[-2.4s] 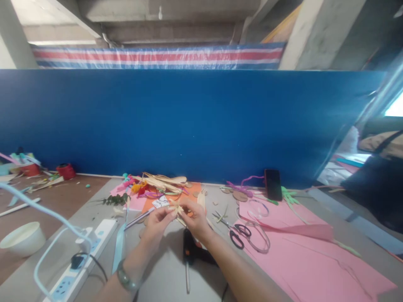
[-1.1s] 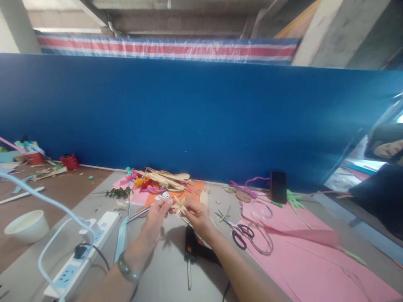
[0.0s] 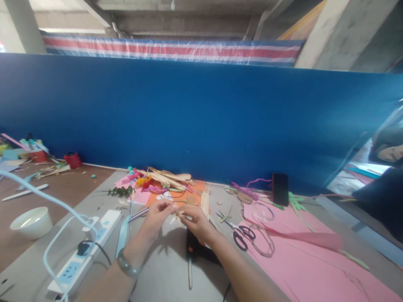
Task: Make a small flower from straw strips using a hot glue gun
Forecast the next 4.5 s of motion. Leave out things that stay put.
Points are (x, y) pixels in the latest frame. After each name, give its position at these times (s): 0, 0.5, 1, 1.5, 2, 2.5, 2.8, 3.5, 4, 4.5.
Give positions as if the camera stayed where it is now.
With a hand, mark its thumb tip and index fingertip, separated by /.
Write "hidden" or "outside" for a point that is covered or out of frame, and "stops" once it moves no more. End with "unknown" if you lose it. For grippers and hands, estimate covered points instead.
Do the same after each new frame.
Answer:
pale straw flower on wire stem: (178, 212) (177, 215) (175, 215) (176, 216) (176, 214) (176, 214) (175, 214) (174, 220) (176, 212) (178, 209)
left hand: (178, 204)/(174, 210) (172, 200)/(174, 208) (176, 207)/(172, 212) (173, 203)/(170, 209) (174, 206)/(171, 211) (175, 206)/(171, 211) (174, 204)/(172, 208) (177, 206)/(175, 215) (172, 199)/(176, 205) (175, 204)/(174, 208)
right hand: (178, 215)/(177, 221) (178, 216)/(175, 220) (175, 221)/(172, 223) (177, 217)/(181, 228) (177, 216)/(179, 226) (178, 215)/(180, 225) (178, 217)/(180, 227) (177, 220)/(176, 229) (176, 218)/(180, 226) (178, 213)/(184, 223)

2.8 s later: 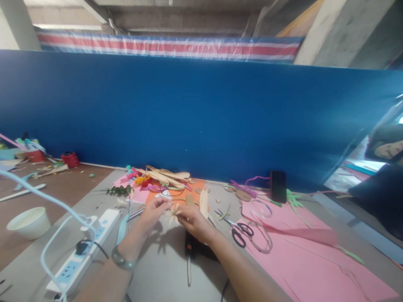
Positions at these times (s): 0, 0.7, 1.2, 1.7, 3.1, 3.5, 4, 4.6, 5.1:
pale straw flower on wire stem: (174, 212) (172, 218) (175, 210) (176, 207) (175, 203) (178, 202) (186, 194) (182, 193) (183, 192)
light blue ribbon attached to a stem: (122, 232) (122, 232) (122, 232) (122, 232) (122, 232) (122, 232) (122, 232) (115, 273) (120, 270)
left hand: (173, 203)/(171, 206) (175, 204)/(174, 214) (170, 197)/(175, 204) (174, 202)/(172, 206) (178, 207)/(176, 206) (175, 207)/(173, 198) (160, 204)/(161, 197) (134, 205)/(130, 200) (144, 199)/(144, 202)
right hand: (176, 215)/(178, 225) (176, 218)/(175, 227) (175, 216)/(179, 224) (176, 211)/(183, 221) (177, 208)/(174, 211) (181, 204)/(180, 207) (185, 198)/(185, 201) stops

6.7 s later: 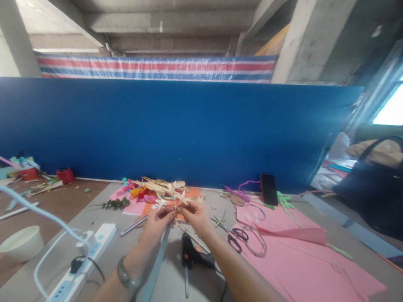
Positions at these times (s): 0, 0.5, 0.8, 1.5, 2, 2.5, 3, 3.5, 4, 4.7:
pale straw flower on wire stem: (181, 198) (181, 198) (180, 200) (183, 202) (183, 200) (186, 194) (179, 185) (185, 204) (184, 202) (181, 207)
light blue ribbon attached to a stem: (159, 258) (157, 261) (155, 260) (152, 265) (160, 262) (156, 265) (154, 271) (156, 266) (157, 267) (158, 270)
left hand: (177, 211)/(175, 211) (177, 214)/(174, 211) (175, 212)/(175, 210) (179, 216)/(176, 216) (181, 221)/(183, 228) (177, 214)/(175, 215) (170, 205)/(168, 205) (174, 208)/(174, 206) (179, 217)/(180, 213) (180, 219)/(182, 221)
right hand: (177, 207)/(179, 212) (177, 209)/(179, 212) (176, 208)/(179, 213) (176, 210)/(179, 215) (182, 207)/(186, 211) (186, 205)/(187, 207) (175, 218)/(176, 218) (177, 213)/(179, 215) (181, 209)/(187, 218) (180, 213)/(187, 222)

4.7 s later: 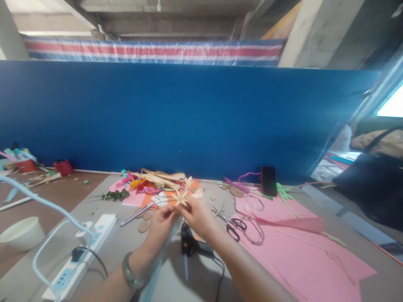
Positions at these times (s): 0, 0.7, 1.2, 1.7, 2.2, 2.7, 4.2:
pale straw flower on wire stem: (181, 198) (180, 192) (176, 180) (185, 192) (177, 183) (183, 189) (181, 192)
light blue ribbon attached to a stem: (157, 260) (158, 259) (153, 258) (155, 253) (154, 256) (168, 261) (166, 262)
left hand: (180, 210)/(182, 212) (176, 209)/(178, 208) (169, 202)/(168, 204) (172, 205)/(170, 208) (169, 204)/(167, 204) (169, 205)/(168, 204) (170, 212)/(169, 208)
right hand: (179, 205)/(187, 213) (175, 206)/(172, 206) (174, 205)/(174, 209) (174, 204)/(175, 204) (169, 213)/(178, 211) (172, 206)/(176, 206) (173, 207)/(172, 212)

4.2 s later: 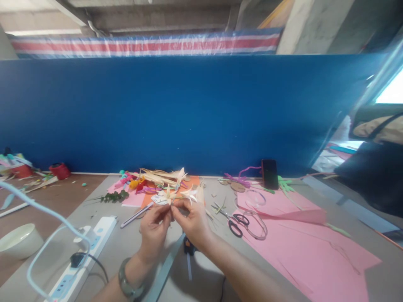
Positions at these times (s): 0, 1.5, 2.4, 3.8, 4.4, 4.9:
pale straw flower on wire stem: (181, 191) (177, 192) (178, 190) (175, 192) (169, 188) (168, 187)
right hand: (173, 207)/(172, 212) (172, 208)/(172, 211) (173, 208)/(171, 210) (172, 211)/(172, 217) stops

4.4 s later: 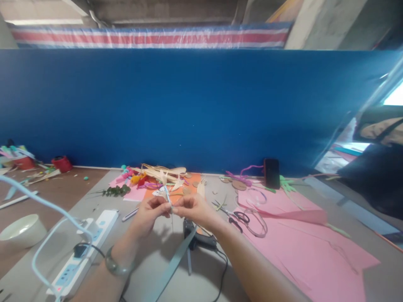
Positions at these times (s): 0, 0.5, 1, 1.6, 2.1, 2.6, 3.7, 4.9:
pale straw flower on wire stem: (171, 184) (170, 183) (168, 182) (167, 182) (164, 183) (160, 185) (160, 184) (158, 182)
light blue ribbon attached to a stem: (174, 263) (171, 263) (171, 266) (169, 266) (166, 266) (162, 272) (162, 270) (156, 272)
black hot glue gun: (196, 237) (196, 237) (196, 237) (196, 237) (196, 237) (196, 237) (196, 237) (202, 223)
right hand: (172, 210)/(176, 213) (173, 208)/(177, 211) (171, 210)/(176, 212) (170, 211)/(171, 212) (172, 210)/(172, 215) (173, 212)/(173, 216) (212, 206)/(211, 202) (210, 231)/(209, 221)

